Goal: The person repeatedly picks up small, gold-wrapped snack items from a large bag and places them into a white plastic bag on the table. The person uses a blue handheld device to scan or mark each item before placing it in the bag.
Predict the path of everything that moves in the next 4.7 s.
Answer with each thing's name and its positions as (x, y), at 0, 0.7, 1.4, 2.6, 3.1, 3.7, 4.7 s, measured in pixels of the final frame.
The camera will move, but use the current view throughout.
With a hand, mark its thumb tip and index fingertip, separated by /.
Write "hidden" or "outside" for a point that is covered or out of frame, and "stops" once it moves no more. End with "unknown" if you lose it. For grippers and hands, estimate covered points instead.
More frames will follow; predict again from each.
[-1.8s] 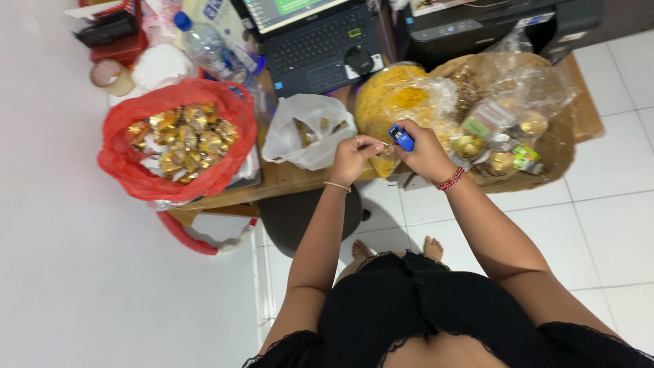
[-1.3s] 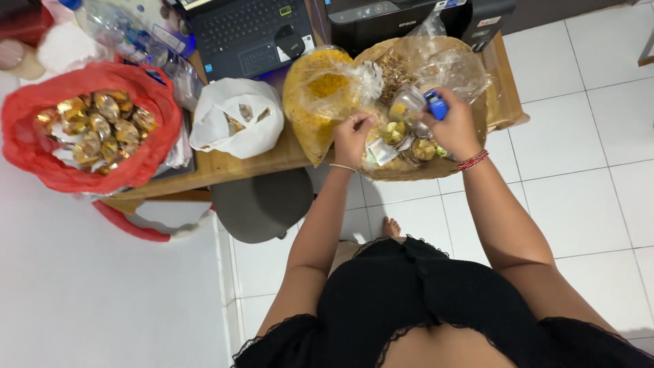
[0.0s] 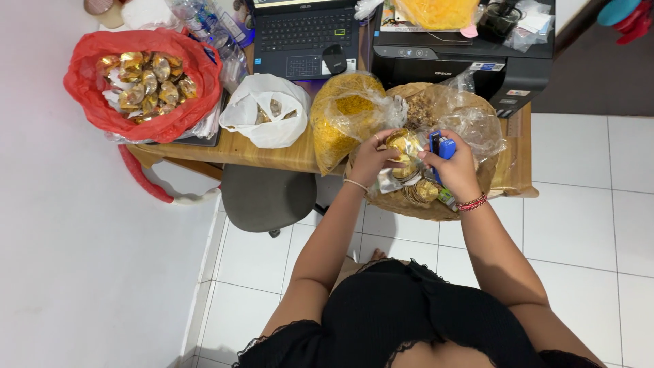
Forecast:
blue stapler: (441, 147) (388, 126) (303, 110) (324, 123) (319, 113) (314, 127) (272, 133)
gold foil cup: (405, 149) (356, 131) (274, 118) (300, 118) (296, 132) (296, 129) (256, 143)
left hand: (400, 154)/(397, 133) (360, 127)/(359, 116) (284, 120)/(279, 107) (300, 119)/(296, 106) (297, 118)/(296, 106) (297, 122)/(300, 114) (254, 137)/(255, 128)
right hand: (420, 153)/(429, 137) (368, 132)/(380, 112) (284, 116)/(288, 98) (307, 129)/(318, 115) (303, 124)/(305, 104) (299, 137)/(305, 110) (260, 146)/(265, 130)

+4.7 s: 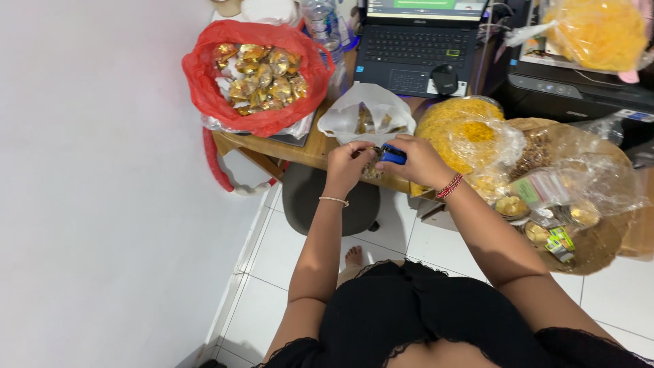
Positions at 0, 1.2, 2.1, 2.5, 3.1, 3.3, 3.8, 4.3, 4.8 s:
blue stapler: (392, 154) (356, 132) (409, 148) (423, 159) (414, 150) (464, 175) (631, 270) (628, 244) (600, 233)
gold foil cup: (372, 162) (259, 74) hidden hidden hidden hidden hidden hidden hidden
gold foil cup: hidden hidden hidden hidden hidden hidden hidden (602, 222) (538, 219)
small gold-wrapped packet: hidden hidden (373, 126) (366, 127) (393, 151) (442, 171) hidden hidden hidden
left hand: (372, 155)/(373, 146) (276, 89)/(272, 86) (374, 134)/(373, 126) (371, 131)/(370, 126) (396, 148)/(395, 145) (446, 169)/(448, 163) (497, 218)/(519, 211) (500, 214)/(504, 205) (528, 204)/(522, 197)
right hand: (378, 166)/(383, 150) (343, 130)/(352, 125) (412, 124)/(408, 130) (428, 137)/(423, 142) (398, 158)/(409, 135) (447, 179)/(465, 158) (598, 257)/(634, 254) (597, 236)/(626, 227) (568, 231)/(589, 213)

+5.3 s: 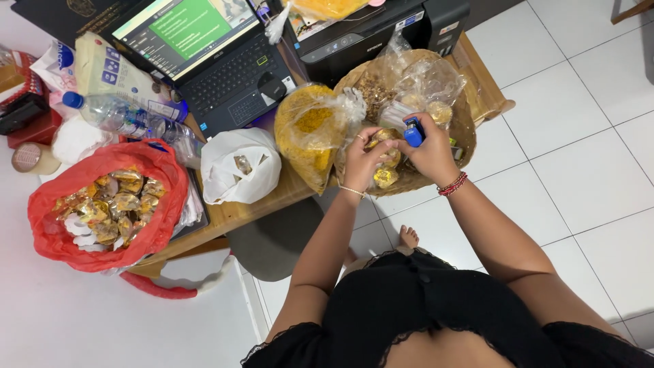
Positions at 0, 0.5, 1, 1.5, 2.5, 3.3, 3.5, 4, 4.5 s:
blue stapler: (413, 133) (355, 161) (301, 189) (275, 203) (299, 188) (206, 217) (204, 203) (253, 177) (230, 198)
gold foil cup: (383, 146) (327, 163) (278, 194) (259, 208) (289, 202) (103, 225) hidden hidden hidden
left hand: (390, 141)/(383, 129) (326, 158)/(319, 149) (283, 191)/(272, 180) (265, 202)/(257, 191) (284, 195)/(284, 184) (114, 220)/(108, 222) (109, 209)/(108, 210) (251, 176)/(250, 175) (205, 189)/(208, 183)
right hand: (393, 142)/(406, 120) (341, 177)/(344, 130) (288, 202)/(295, 186) (264, 219)/(261, 190) (294, 205)/(297, 190) (199, 239)/(201, 216) (196, 219)/(196, 202) (238, 174)/(248, 163) (219, 216)/(217, 189)

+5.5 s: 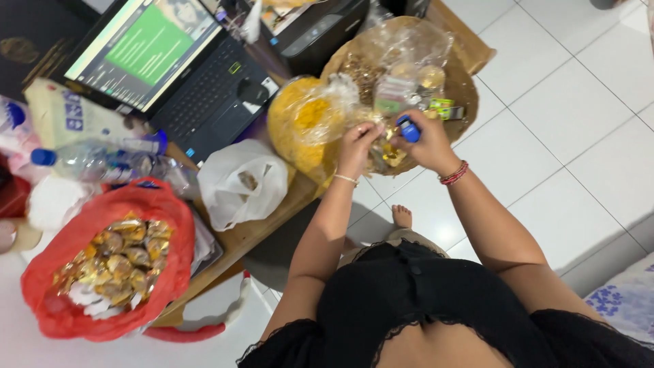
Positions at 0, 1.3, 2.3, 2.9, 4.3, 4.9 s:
blue stapler: (408, 129) (472, 110) (412, 128) (391, 147) (380, 142) (345, 145)
gold foil cup: hidden (440, 116) (391, 127) (366, 141) (362, 154) (324, 169)
left hand: (384, 128)/(382, 128) (383, 127)/(383, 125) (390, 135)/(392, 115) (359, 136)/(362, 123) (364, 141)/(366, 130) (319, 155)/(320, 145)
right hand: (391, 139)/(395, 121) (449, 119)/(458, 103) (389, 141)/(401, 114) (377, 159)/(375, 126) (367, 158)/(372, 133) (333, 164)/(333, 138)

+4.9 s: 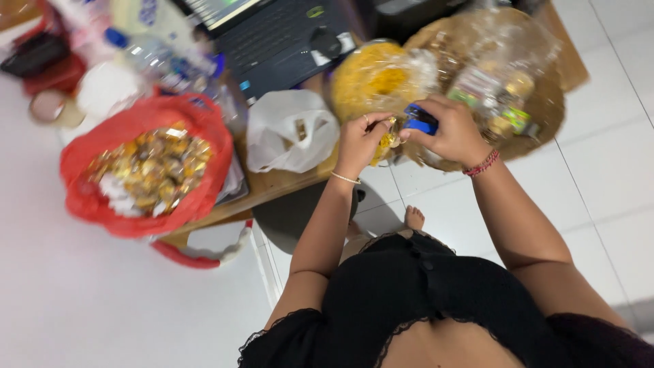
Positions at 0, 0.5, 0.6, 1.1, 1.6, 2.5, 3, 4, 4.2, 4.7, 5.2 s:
blue stapler: (420, 121) (286, 172) (269, 179) (250, 181) (322, 172) (356, 150) (510, 144) (475, 130) (452, 132) (428, 134) (385, 146)
gold foil cup: (387, 139) (210, 173) (188, 177) hidden hidden hidden hidden hidden hidden hidden hidden
gold foil cup: hidden hidden hidden hidden hidden hidden hidden (447, 134) (432, 137) (396, 141) (358, 146)
small gold-wrapped packet: hidden hidden hidden hidden hidden (336, 166) (437, 133) hidden hidden hidden hidden
left hand: (388, 122)/(392, 113) (207, 183)/(206, 183) (182, 187)/(183, 188) (169, 160)/(175, 162) (303, 137)/(302, 136) (334, 150)/(321, 145) (447, 133)/(444, 124) (449, 147)/(445, 121) (436, 132)/(432, 119) (401, 140)/(391, 125) (355, 144)/(350, 130)
right hand: (401, 136)/(410, 110) (276, 186)/(274, 167) (260, 193)/(259, 180) (238, 195)/(242, 178) (308, 173)/(316, 161) (343, 159)/(344, 139) (487, 145)/(502, 128) (459, 139)/(463, 118) (442, 140)/(445, 116) (405, 139)/(415, 123) (373, 156)/(378, 114)

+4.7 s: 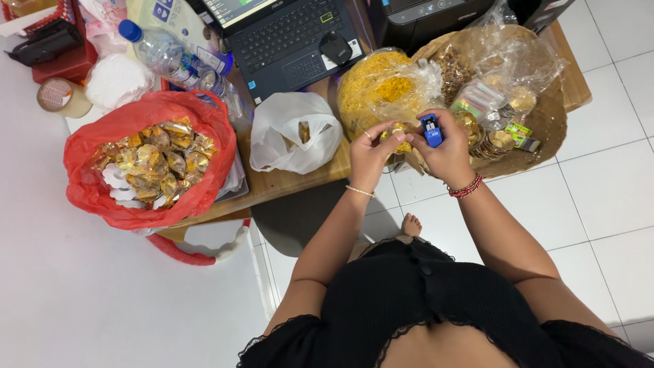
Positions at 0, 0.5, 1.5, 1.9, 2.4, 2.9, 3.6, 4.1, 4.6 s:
blue stapler: (431, 131) (389, 140) (381, 129) (378, 133) (381, 133) (375, 142) (302, 158) (253, 174) (327, 148)
gold foil cup: (400, 136) (361, 139) (359, 149) (360, 160) (360, 149) (360, 153) (243, 171) (121, 154) hidden
left hand: (405, 135)/(396, 120) (359, 136)/(354, 123) (348, 138)/(350, 125) (360, 143)/(359, 136) (354, 138)/(353, 128) (358, 143)/(359, 132) (234, 167)/(229, 162) (123, 152)/(99, 158) (301, 138)/(302, 135)
right hand: (408, 135)/(419, 119) (376, 150)/(383, 108) (357, 148)/(368, 115) (365, 148)/(363, 129) (358, 154)/(364, 103) (362, 154)/(369, 137) (291, 171)/(290, 152) (241, 185)/(245, 172) (317, 137)/(319, 129)

